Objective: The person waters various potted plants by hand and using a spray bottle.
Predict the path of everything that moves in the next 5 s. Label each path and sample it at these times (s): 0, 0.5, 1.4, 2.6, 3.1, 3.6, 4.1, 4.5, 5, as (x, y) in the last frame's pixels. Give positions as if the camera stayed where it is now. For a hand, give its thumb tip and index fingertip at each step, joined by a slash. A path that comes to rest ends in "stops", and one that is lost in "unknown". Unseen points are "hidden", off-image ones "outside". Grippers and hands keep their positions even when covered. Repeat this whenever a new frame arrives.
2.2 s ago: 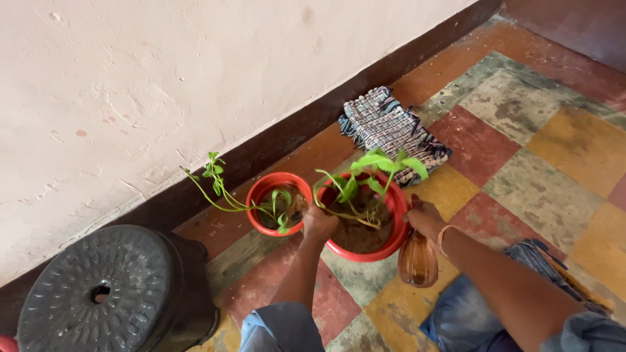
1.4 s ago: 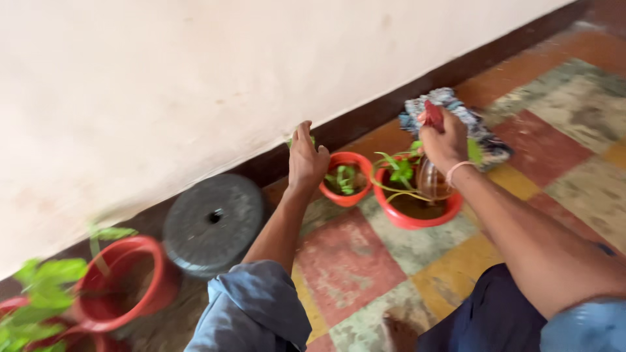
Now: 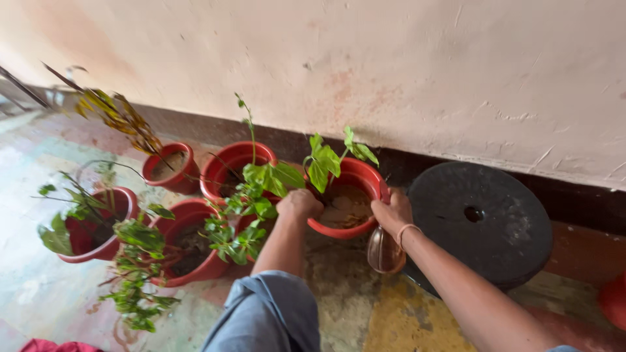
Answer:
amber spray bottle with red trigger: (385, 244) (390, 235) outside outside outside outside outside outside outside
red pot with broad-leaved plant: (344, 198) (348, 195) (496, 186) (605, 222) (581, 206) (585, 219) stops
left hand: (315, 209)/(310, 199) (318, 191)/(300, 188) (428, 160)/(410, 165) (601, 201)/(558, 183) (558, 191)/(525, 156) outside outside outside outside
right hand: (377, 201)/(378, 200) (377, 197)/(379, 198) (625, 198)/(624, 205) outside outside outside outside outside outside

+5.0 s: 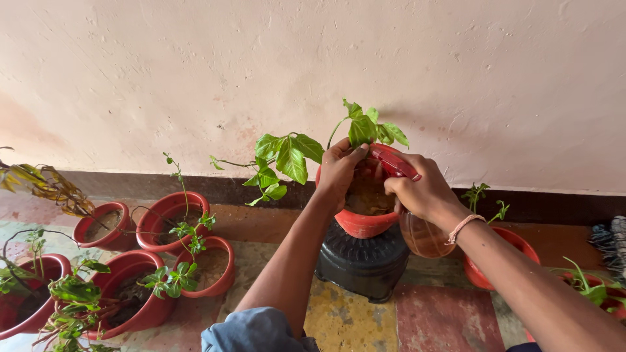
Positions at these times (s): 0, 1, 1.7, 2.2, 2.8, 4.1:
amber spray bottle with red trigger: (424, 225) (432, 228) (436, 229) (423, 223) (413, 215) (430, 224)
left hand: (364, 145)/(369, 146) (370, 148)/(374, 143) (369, 146)/(374, 144) (378, 156)/(377, 146) (362, 139)/(372, 150) (354, 138)/(361, 143)
right hand: (389, 184)/(380, 179) (391, 181)/(385, 179) (403, 178)/(391, 177) (401, 178)/(390, 176) (404, 174)/(389, 167) (406, 177)/(391, 175)

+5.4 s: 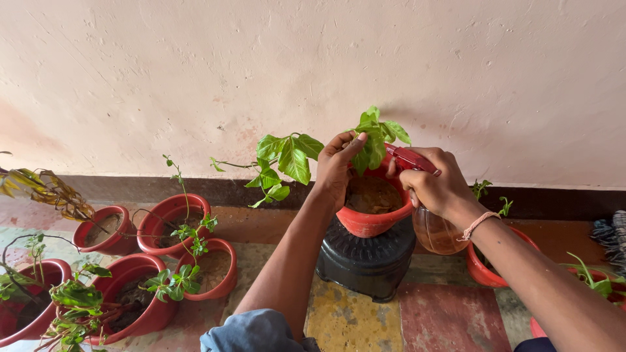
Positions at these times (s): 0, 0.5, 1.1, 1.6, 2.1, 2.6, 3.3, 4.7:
left hand: (362, 137)/(360, 136) (360, 136)/(359, 135) (363, 146)/(355, 136) (368, 150)/(360, 137) (370, 147)/(365, 139) (369, 150)/(366, 142) (362, 140)/(366, 141) (364, 143)/(364, 139)
right hand: (408, 178)/(394, 177) (409, 175)/(399, 173) (408, 172)/(397, 173) (408, 173)/(397, 175) (412, 172)/(405, 165) (412, 175)/(402, 166) (409, 172)/(401, 163) (409, 172)/(398, 171)

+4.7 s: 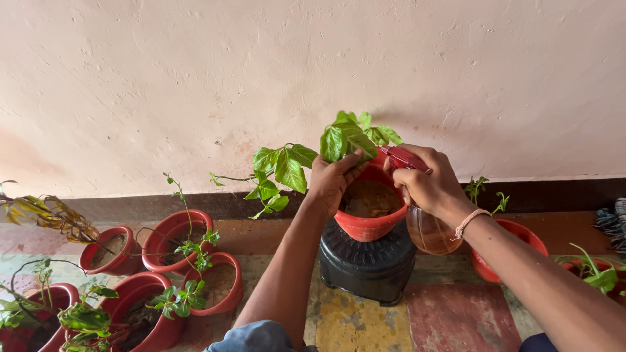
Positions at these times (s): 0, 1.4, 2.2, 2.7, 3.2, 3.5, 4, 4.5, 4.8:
left hand: (355, 149)/(355, 145) (350, 150)/(356, 150) (337, 139)/(351, 146) (336, 139)/(356, 147) (353, 150)/(357, 150) (358, 157)/(358, 154) (344, 143)/(354, 149) (358, 160)/(358, 154) (348, 143)/(364, 162)

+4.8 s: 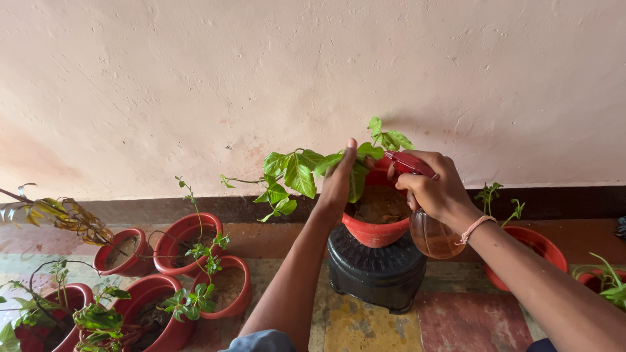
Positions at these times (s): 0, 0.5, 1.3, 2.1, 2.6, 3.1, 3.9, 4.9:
amber spray bottle with red trigger: (433, 227) (439, 229) (437, 230) (436, 229) (427, 240) (416, 237) (407, 233) (397, 219)
red pot with broad-leaved plant: (378, 202) (378, 202) (378, 202) (378, 202) (372, 204) (375, 200) (387, 190) (365, 197)
left hand: (354, 146)/(370, 165) (354, 161)/(367, 157) (363, 170)/(363, 170) (366, 156)/(369, 163) (362, 183)/(354, 163) (351, 195)/(335, 163) (339, 204)/(332, 196) (352, 180)/(336, 167)
right hand: (401, 179)/(392, 179) (398, 187)/(391, 186) (398, 187)/(390, 185) (398, 188)/(388, 178) (394, 190)/(387, 190) (396, 183)/(390, 178) (385, 185)/(379, 179) (391, 172)/(387, 164)

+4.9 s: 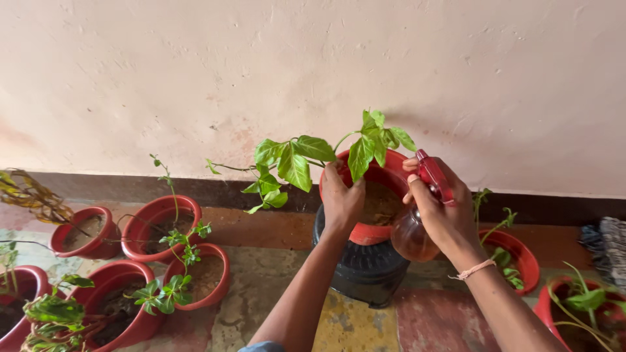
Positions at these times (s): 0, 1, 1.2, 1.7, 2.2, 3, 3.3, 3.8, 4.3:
amber spray bottle with red trigger: (415, 229) (421, 249) (417, 251) (412, 252) (416, 252) (427, 250) (430, 250) (428, 252) (424, 252)
red pot with broad-leaved plant: (372, 198) (391, 199) stops
left hand: (357, 177)/(339, 161) (365, 147)/(376, 137) (355, 142)/(376, 138) (342, 142)/(369, 140) (352, 143)/(371, 143) (369, 165)/(349, 156) (367, 197)/(347, 168) (346, 176)/(321, 154) (343, 169)/(332, 152)
right hand: (413, 177)/(406, 167) (399, 189)/(395, 189) (390, 190)/(386, 188) (390, 184)/(383, 188) (387, 188)/(383, 193) (396, 188)/(394, 194) (396, 189)/(395, 196) (390, 191)/(392, 201) (391, 192)/(386, 196)

